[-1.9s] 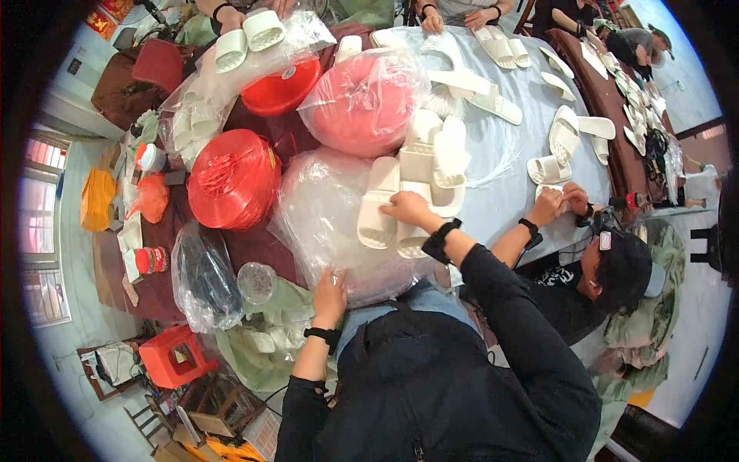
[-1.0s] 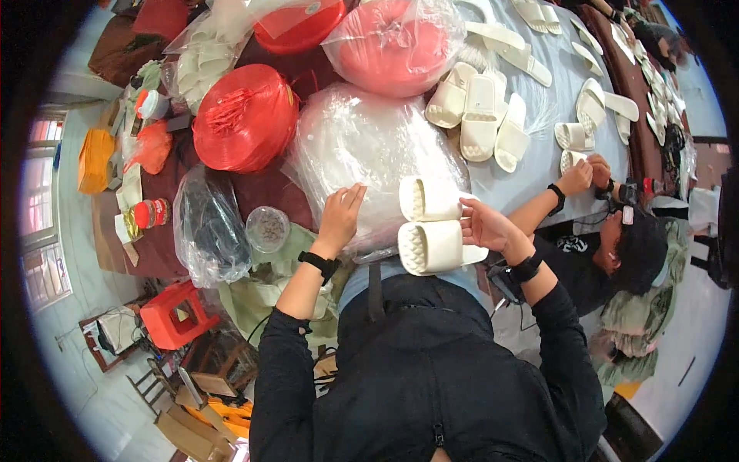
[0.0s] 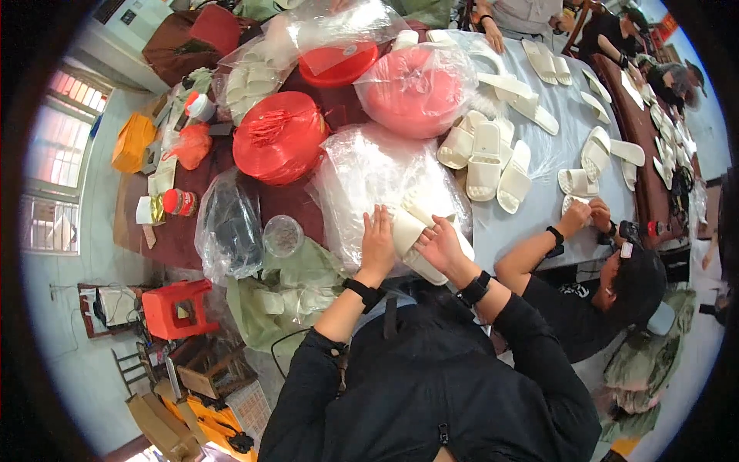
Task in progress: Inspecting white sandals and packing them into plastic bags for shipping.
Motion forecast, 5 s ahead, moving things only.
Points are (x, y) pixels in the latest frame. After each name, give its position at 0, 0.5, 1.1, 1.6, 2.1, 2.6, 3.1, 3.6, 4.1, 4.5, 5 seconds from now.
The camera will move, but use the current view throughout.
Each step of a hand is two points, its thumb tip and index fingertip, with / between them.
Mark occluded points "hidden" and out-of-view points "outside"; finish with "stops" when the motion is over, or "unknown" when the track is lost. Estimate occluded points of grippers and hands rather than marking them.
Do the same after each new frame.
pair of white sandals: (427, 239) (433, 253) (403, 202) (391, 204) (412, 204) (414, 241) (324, 316) (286, 291) (283, 298) (284, 291) (284, 291)
clear plastic bag: (387, 194) (387, 194) (388, 197) (388, 201) (402, 218) (424, 249) (331, 302) (303, 298) (298, 302) (287, 292) (287, 292)
left hand: (391, 228)/(387, 206) (393, 218)/(387, 198) (394, 231)/(394, 207) (384, 233)/(377, 234) (390, 215)/(401, 220) (402, 297)/(401, 293) (344, 347)/(340, 339) (330, 353)/(331, 340) (315, 320)/(310, 311) (358, 277)/(358, 268) (408, 273)/(408, 265)
right hand: (434, 219)/(420, 219) (439, 234)/(436, 241) (410, 193)/(393, 199) (408, 186)/(389, 199) (433, 245)/(430, 196) (474, 214)/(461, 202) (325, 307)/(315, 296) (332, 311)/(329, 306) (344, 321)/(334, 309) (341, 340)/(321, 319) (408, 309)/(388, 299)

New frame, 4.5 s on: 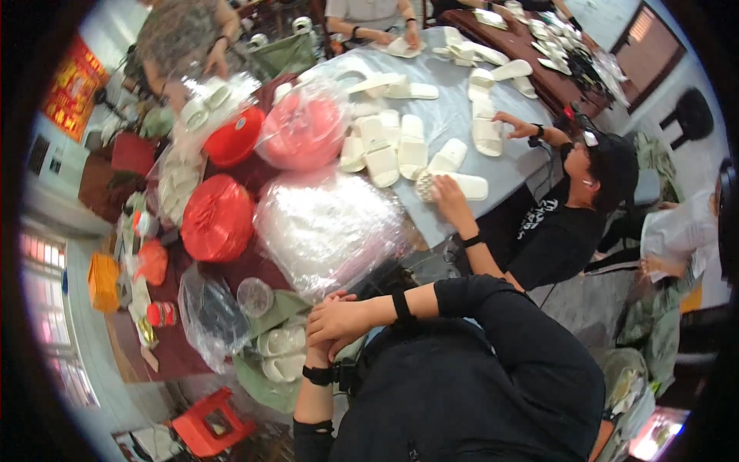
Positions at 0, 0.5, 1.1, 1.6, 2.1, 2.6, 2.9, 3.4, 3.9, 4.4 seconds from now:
left hand: (325, 298)/(323, 292) (363, 272)/(363, 267) (374, 234)/(376, 234) (345, 232)/(354, 232) (321, 257)/(337, 256) (325, 244)/(344, 246) (329, 239)/(349, 242) (333, 232)/(356, 236) (323, 226)/(348, 230) (274, 185)/(307, 172)
right hand: (338, 358)/(310, 346) (374, 297)/(348, 295) (383, 278)/(360, 271) (345, 276)/(326, 271) (321, 281)/(303, 276) (325, 273)/(304, 269) (330, 266)/(309, 264) (333, 260)/(313, 259) (330, 260)/(310, 254) (330, 233)/(311, 211)

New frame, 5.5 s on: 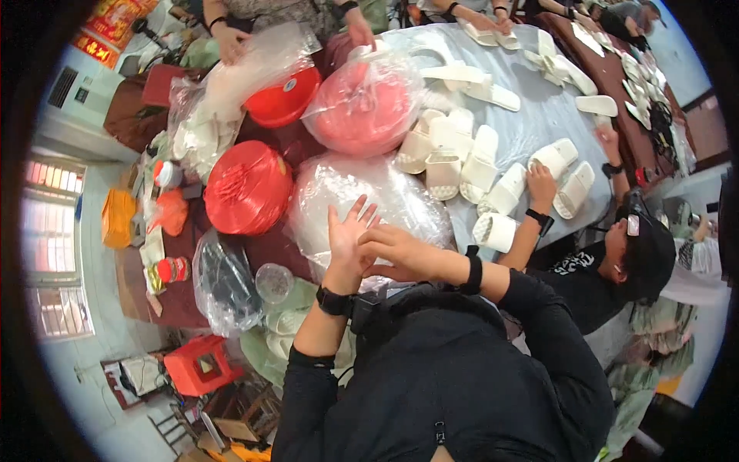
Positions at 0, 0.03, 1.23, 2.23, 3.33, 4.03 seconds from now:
pair of white sandals: (461, 163) (461, 163) (468, 156) (464, 193) (446, 232) (422, 255)
left hand: (332, 203)/(367, 198) (334, 204)/(368, 201) (379, 264)/(365, 240) (372, 262)/(367, 239) (369, 258)/(365, 238) (371, 250)/(372, 234)
right hand: (371, 273)/(364, 256) (371, 272)/(366, 256) (467, 151)/(471, 139) (479, 179)/(474, 182) (435, 246)/(437, 226) (427, 237)/(423, 246)

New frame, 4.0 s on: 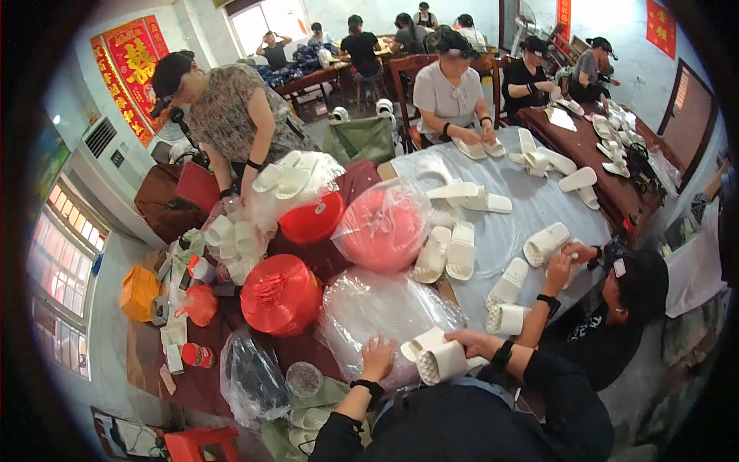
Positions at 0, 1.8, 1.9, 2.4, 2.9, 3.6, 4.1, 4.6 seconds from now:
pair of white sandals: (440, 353) (420, 329) (419, 329) (393, 335) (393, 338) (388, 325) (408, 321) (403, 335)
clear plastic bag: (383, 323) (384, 327) (384, 327) (389, 328) (389, 331) (392, 332) (405, 334) (424, 342)
left hand: (392, 353)/(392, 340) (417, 344)/(411, 331) (417, 345)/(410, 331) (384, 348)/(383, 345) (379, 353)/(397, 350) (364, 338)/(375, 334) (375, 325)/(375, 307) (459, 353)/(429, 330)
right hand: (443, 336)/(440, 345) (406, 321)/(391, 331) (406, 322)/(392, 331) (405, 327)/(397, 329) (391, 324)/(379, 328) (401, 318)/(391, 313) (421, 335)/(443, 281) (446, 341)/(436, 308)

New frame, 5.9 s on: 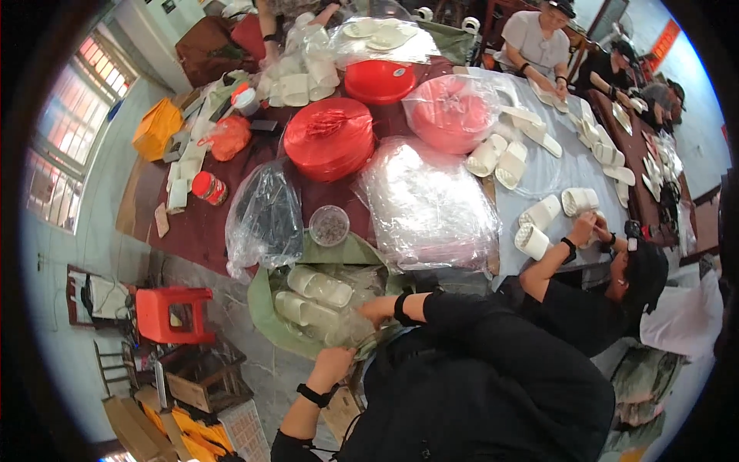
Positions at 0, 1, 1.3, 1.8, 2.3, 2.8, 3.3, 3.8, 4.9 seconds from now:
clear plastic bag: (330, 307) (340, 269) stops
left hand: (352, 357)/(349, 353) (444, 264)/(451, 271) (459, 257)/(465, 263) (453, 243)/(460, 249) (436, 243)/(443, 253) (437, 229)/(445, 237) (448, 219)/(455, 225) (462, 208)/(469, 212) (452, 168)/(474, 176)
right hand: (374, 325)/(354, 307) (448, 296)/(435, 277) (469, 286)/(455, 268) (448, 272)/(438, 252) (420, 258)/(407, 240) (417, 252)/(406, 234) (427, 242)/(413, 228) (438, 235)/(423, 222) (475, 204)/(461, 170)

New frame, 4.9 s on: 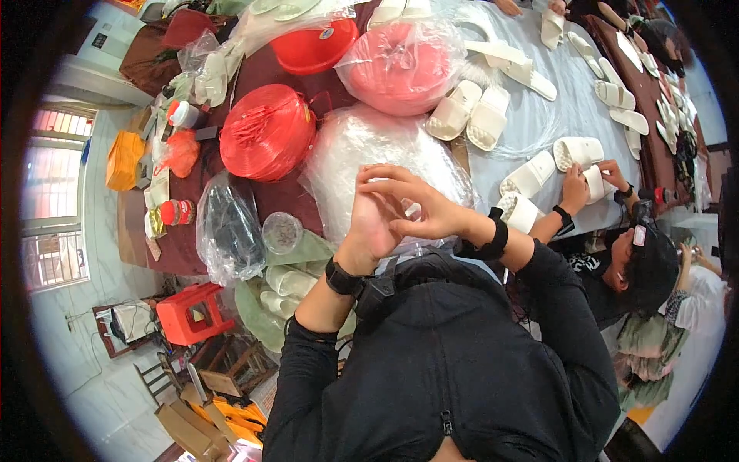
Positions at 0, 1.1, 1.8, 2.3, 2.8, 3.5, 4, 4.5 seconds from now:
left hand: (372, 169)/(407, 168) (336, 168)/(384, 162) (335, 169)/(389, 161) (338, 170)/(389, 164) (337, 172)/(386, 166) (336, 174)/(382, 166) stops
right hand: (394, 225)/(366, 189) (367, 233)/(355, 192) (369, 237)/(352, 194) (362, 234)/(351, 194) (361, 240)/(347, 194) (362, 220)/(346, 193) (358, 229)/(345, 192) (364, 232)/(347, 191)

